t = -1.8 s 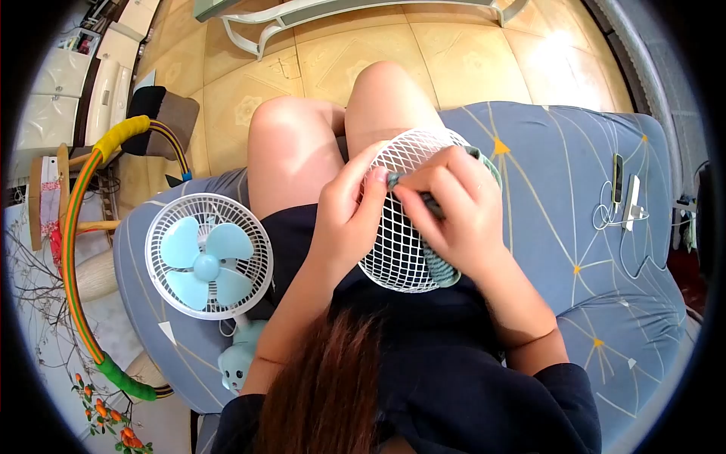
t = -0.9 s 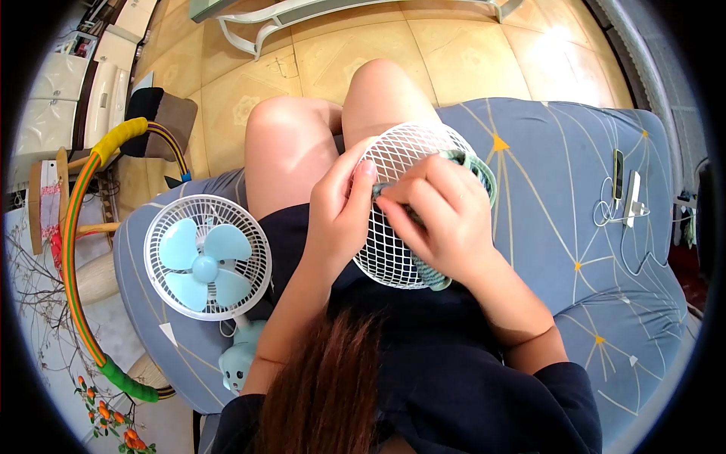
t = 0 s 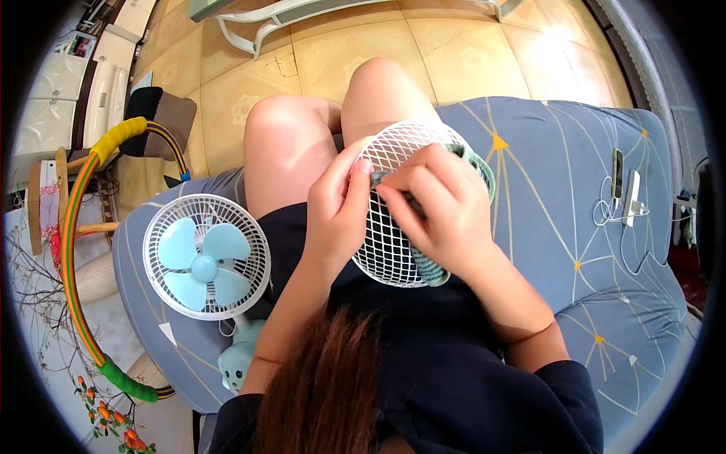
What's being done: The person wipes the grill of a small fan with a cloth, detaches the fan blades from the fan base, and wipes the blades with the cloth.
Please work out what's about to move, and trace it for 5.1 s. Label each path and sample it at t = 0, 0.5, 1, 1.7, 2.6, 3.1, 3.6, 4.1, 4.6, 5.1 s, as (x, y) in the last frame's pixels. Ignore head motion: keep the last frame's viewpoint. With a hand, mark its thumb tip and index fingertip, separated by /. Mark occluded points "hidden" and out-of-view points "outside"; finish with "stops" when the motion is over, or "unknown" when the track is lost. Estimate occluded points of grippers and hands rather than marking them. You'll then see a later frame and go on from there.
green striped cloth: (437, 218) (459, 204) (438, 216) (456, 224) (442, 240) (450, 253) (436, 218) (439, 234) (446, 235) (427, 196)
left hand: (365, 161)/(376, 137) (368, 164)/(379, 141) (368, 162)/(381, 140) (367, 164)/(377, 142) (361, 164)/(372, 150) (357, 158)/(373, 151) (359, 155)/(371, 148) (361, 157)/(375, 152) (358, 146)/(367, 139) (362, 147)/(373, 137)
right hand: (385, 192)/(402, 190) (433, 142)/(444, 144) (410, 159)/(419, 153) (439, 175)/(441, 168) (423, 202)/(433, 204) (430, 227)/(438, 227) (387, 170)/(398, 169) (408, 199)/(417, 199) (421, 200)/(432, 202) (388, 134)/(400, 132)

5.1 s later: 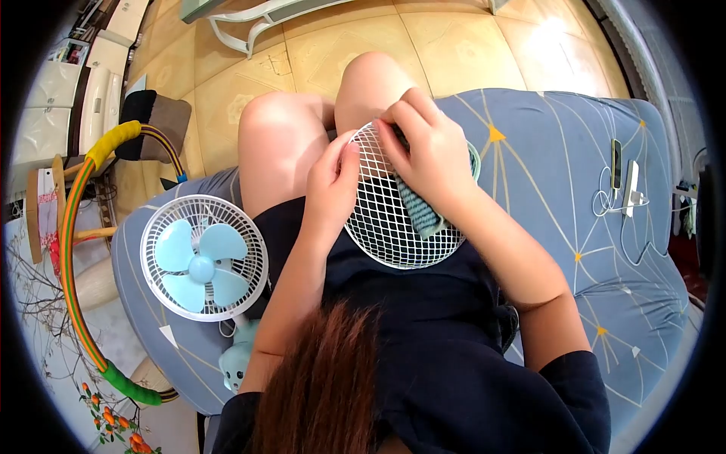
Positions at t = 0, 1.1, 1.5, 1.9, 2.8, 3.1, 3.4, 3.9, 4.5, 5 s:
white mesh fan grill: (408, 194) (415, 197) (419, 190) (423, 191) (453, 186) (444, 187) (428, 200) (410, 199) (396, 200) (397, 195)
green striped cloth: (423, 190) (444, 170) (429, 179) (436, 185) (520, 197) (527, 190) (504, 190) (468, 173) (452, 201) (467, 206)
left hand: (355, 142)/(367, 131) (365, 152)/(370, 135) (361, 144)/(372, 137) (364, 146)/(372, 134) (398, 187)/(395, 146) (405, 205)/(403, 175) (360, 150)/(368, 184) (361, 153)/(370, 174) (354, 151)/(357, 176) (348, 149)/(353, 176)
right hand: (381, 128)/(393, 125) (355, 173)/(364, 167) (383, 141)/(392, 135) (405, 131)/(412, 127) (520, 124)/(516, 131) (513, 114)/(511, 117) (473, 115)/(479, 112) (384, 167)/(396, 162) (440, 142)/(453, 146) (467, 149)/(476, 155)

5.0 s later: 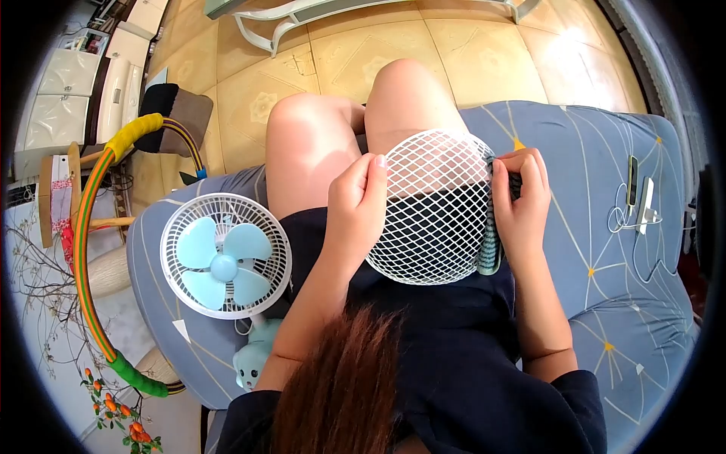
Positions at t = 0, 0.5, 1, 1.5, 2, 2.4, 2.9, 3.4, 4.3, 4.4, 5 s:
white mesh fan grill: (430, 207) (445, 209) (437, 209) (435, 204) (436, 195) stops
green striped cloth: (493, 220) (501, 198) (486, 212) (461, 201) (287, 280) (306, 268) (305, 265) (311, 264) (300, 282) (297, 284) (292, 286)
left hand: (382, 158)/(386, 184) (399, 163)/(403, 180) (395, 166)/(399, 185) (379, 168)/(370, 180) (192, 272)/(180, 268) (213, 271)/(180, 257) (227, 271)/(199, 260) (236, 278)/(219, 265) (205, 299)/(207, 283) (200, 304)/(205, 287) (208, 282)/(220, 283)
right hand: (497, 164)/(505, 171) (412, 188)/(423, 190) (475, 155)/(487, 158) (446, 120)/(454, 125) (230, 249)/(225, 225) (241, 252)/(238, 220) (238, 247)/(257, 238) (242, 251)/(269, 244) (236, 279)/(241, 248) (234, 284)/(244, 258) (233, 290)/(264, 266)

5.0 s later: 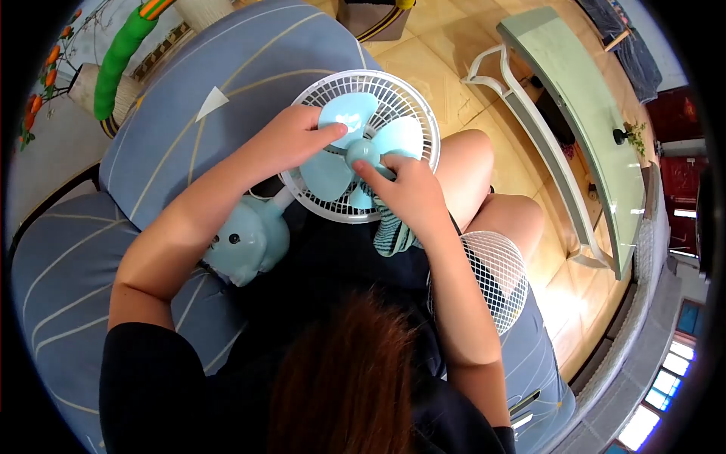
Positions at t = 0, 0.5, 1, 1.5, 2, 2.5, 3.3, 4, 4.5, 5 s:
green striped cloth: (395, 227) (397, 233) (422, 225) (422, 207) (402, 216) (400, 216) (408, 219) (412, 226) (413, 229) (413, 233)
small fan with light blue blades: (361, 155) (364, 163) (362, 162) (361, 160) (362, 161) (362, 162) (363, 166) (368, 176) (370, 178) (371, 181)
left hand: (344, 131)/(336, 141) (341, 134)/(343, 147) (322, 136)/(312, 147) (319, 80)/(321, 57) (340, 105)/(335, 99) (340, 105)/(337, 98) (343, 108)/(341, 105) (350, 115)/(345, 113) (356, 117)/(347, 119) (355, 119)/(350, 121)
right hand: (355, 166)/(384, 186) (358, 175)/(385, 195) (386, 161)/(406, 173) (356, 143)/(392, 120) (353, 147)/(406, 112) (358, 149)/(393, 150) (345, 170)/(384, 174) (351, 182)/(389, 181) (354, 186)/(391, 183) (353, 188)/(391, 188)

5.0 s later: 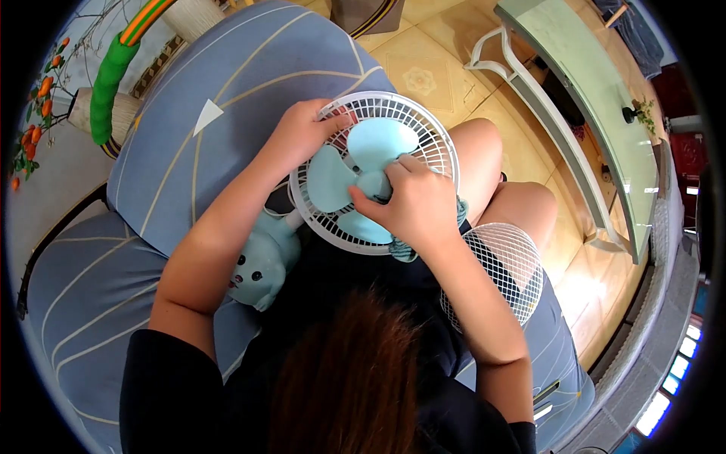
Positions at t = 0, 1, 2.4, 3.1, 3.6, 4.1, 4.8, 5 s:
white mesh fan grill: (492, 279) (492, 279) (492, 279) (492, 279) (492, 279) (502, 284) (517, 273) (516, 276)
green striped cloth: (420, 234) (416, 243) (422, 256) (541, 310) (528, 306) (533, 303) (559, 271) (572, 294)
left hand: (352, 119)/(348, 122) (355, 120)/(352, 123) (373, 180)/(372, 145) (393, 165)/(401, 142) (511, 296)/(527, 278) (522, 276)/(541, 253) (535, 258)/(548, 248) (527, 288)/(549, 253)
right hand: (354, 192)/(395, 189) (355, 194)/(395, 194) (403, 196)/(407, 198) (584, 271)/(580, 253) (522, 297)/(540, 297) (523, 298)/(536, 294) (559, 263)/(567, 263) (576, 285)/(582, 287)

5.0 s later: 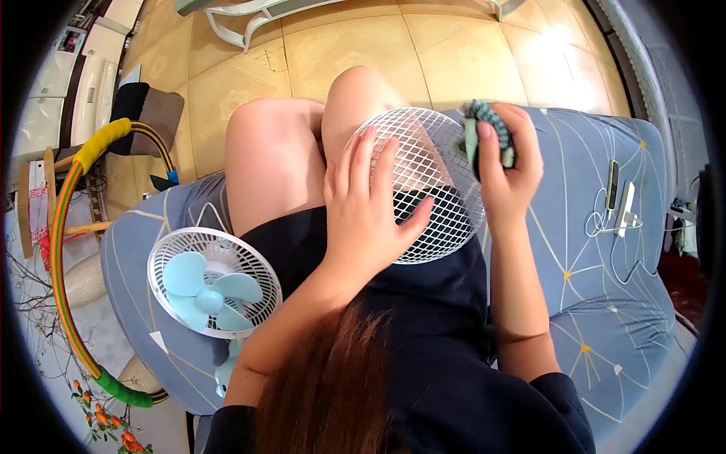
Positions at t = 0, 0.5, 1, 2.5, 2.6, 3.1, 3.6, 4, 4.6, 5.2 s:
white mesh fan grill: (413, 185) (408, 183) (409, 183) (407, 185) (408, 184) (408, 181) (418, 183) (455, 173) (525, 196) (523, 195)
green striped cloth: (485, 138) (461, 201) (465, 178) (456, 181) (453, 194) (454, 165) (503, 214) (533, 220) (578, 239) (564, 192)
left hand: (424, 197)/(395, 142) (440, 237)/(410, 161) (441, 236)/(406, 160) (441, 239)/(407, 164) (437, 239)/(410, 164) (443, 234)/(408, 159) (422, 222)/(385, 156) (435, 202)/(397, 134) (503, 204)/(502, 160) (497, 200)/(499, 171)
right hand: (477, 123)/(490, 114) (439, 199)/(448, 190) (452, 166)/(463, 157) (437, 172)/(447, 168) (432, 194)/(440, 187) (438, 151)/(449, 149) (506, 168)/(493, 172) (535, 172)/(521, 169) (591, 208)/(583, 212) (554, 206)/(553, 202)

